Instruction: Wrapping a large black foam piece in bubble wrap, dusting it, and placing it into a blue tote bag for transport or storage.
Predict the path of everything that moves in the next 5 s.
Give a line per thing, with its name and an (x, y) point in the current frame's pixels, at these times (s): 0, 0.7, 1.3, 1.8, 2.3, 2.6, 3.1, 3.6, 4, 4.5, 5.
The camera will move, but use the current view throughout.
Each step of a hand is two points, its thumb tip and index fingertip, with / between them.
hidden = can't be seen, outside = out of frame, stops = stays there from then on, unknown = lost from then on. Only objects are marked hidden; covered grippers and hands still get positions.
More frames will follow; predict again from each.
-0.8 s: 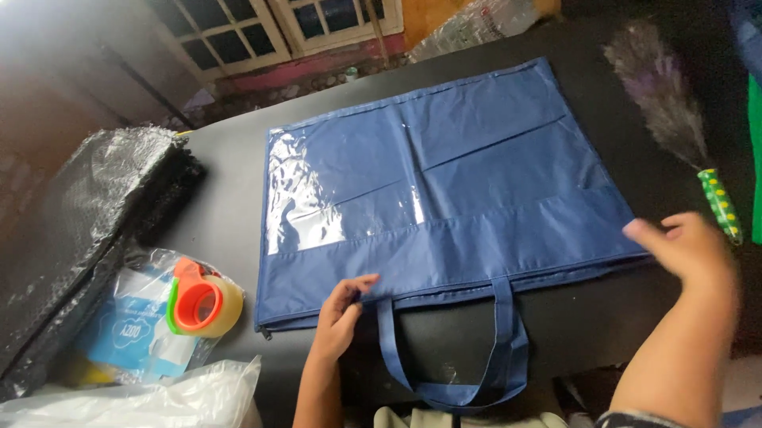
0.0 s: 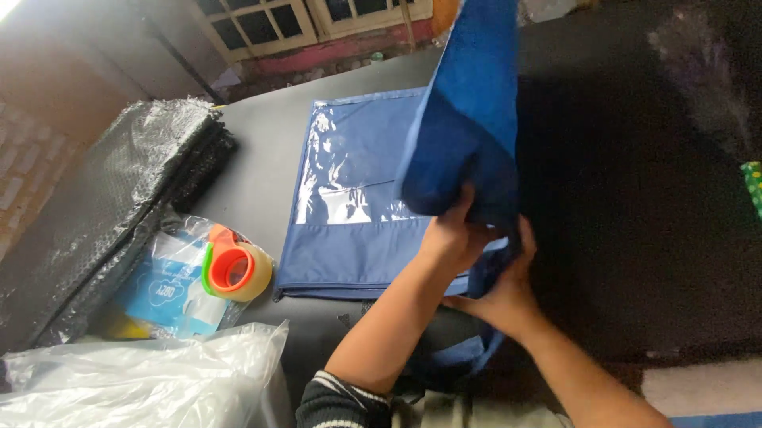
blue tote bag: (435, 184) (433, 161) (433, 182) (435, 177) (443, 170) stops
feather duster with green dotted handle: (717, 107) (717, 107) (717, 107) (717, 107) (669, 99) (428, 169) (395, 121) (403, 116) (399, 129) (468, 149) (476, 187)
left hand: (474, 184)/(486, 184) (304, 241)/(319, 226) (331, 268)/(323, 271) (306, 261)/(261, 272) (381, 270)/(379, 243) (409, 294)/(410, 272) (402, 270)/(400, 256) (383, 263)/(391, 251) (382, 266)/(391, 260) (390, 269)/(394, 261) (417, 299)/(401, 263)
right hand: (443, 293)/(524, 221) (536, 236)/(531, 184) (537, 262)/(559, 240) (643, 229)/(638, 195) (680, 163)/(687, 156) (550, 178)/(539, 161) (470, 145)/(468, 135) (471, 139)/(470, 133) (477, 137)/(476, 133) (568, 149)/(563, 147) (581, 171)/(575, 170)

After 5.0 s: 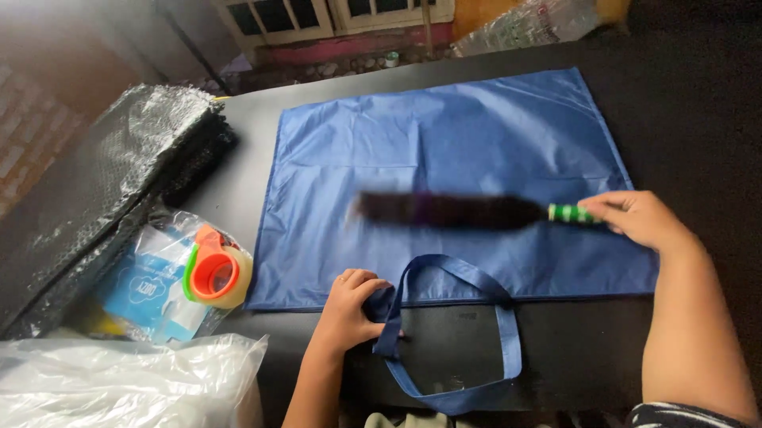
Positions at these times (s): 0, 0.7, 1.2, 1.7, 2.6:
feather duster with green dotted handle: (476, 212) (521, 140) (585, 155) (542, 213) (584, 143)
left hand: (402, 329)/(389, 288) (386, 303)/(389, 288) stops
right hand: (590, 205)/(583, 203) (608, 184)/(602, 185) (698, 194)/(698, 220) (669, 204)/(678, 229) (689, 187)/(688, 211)

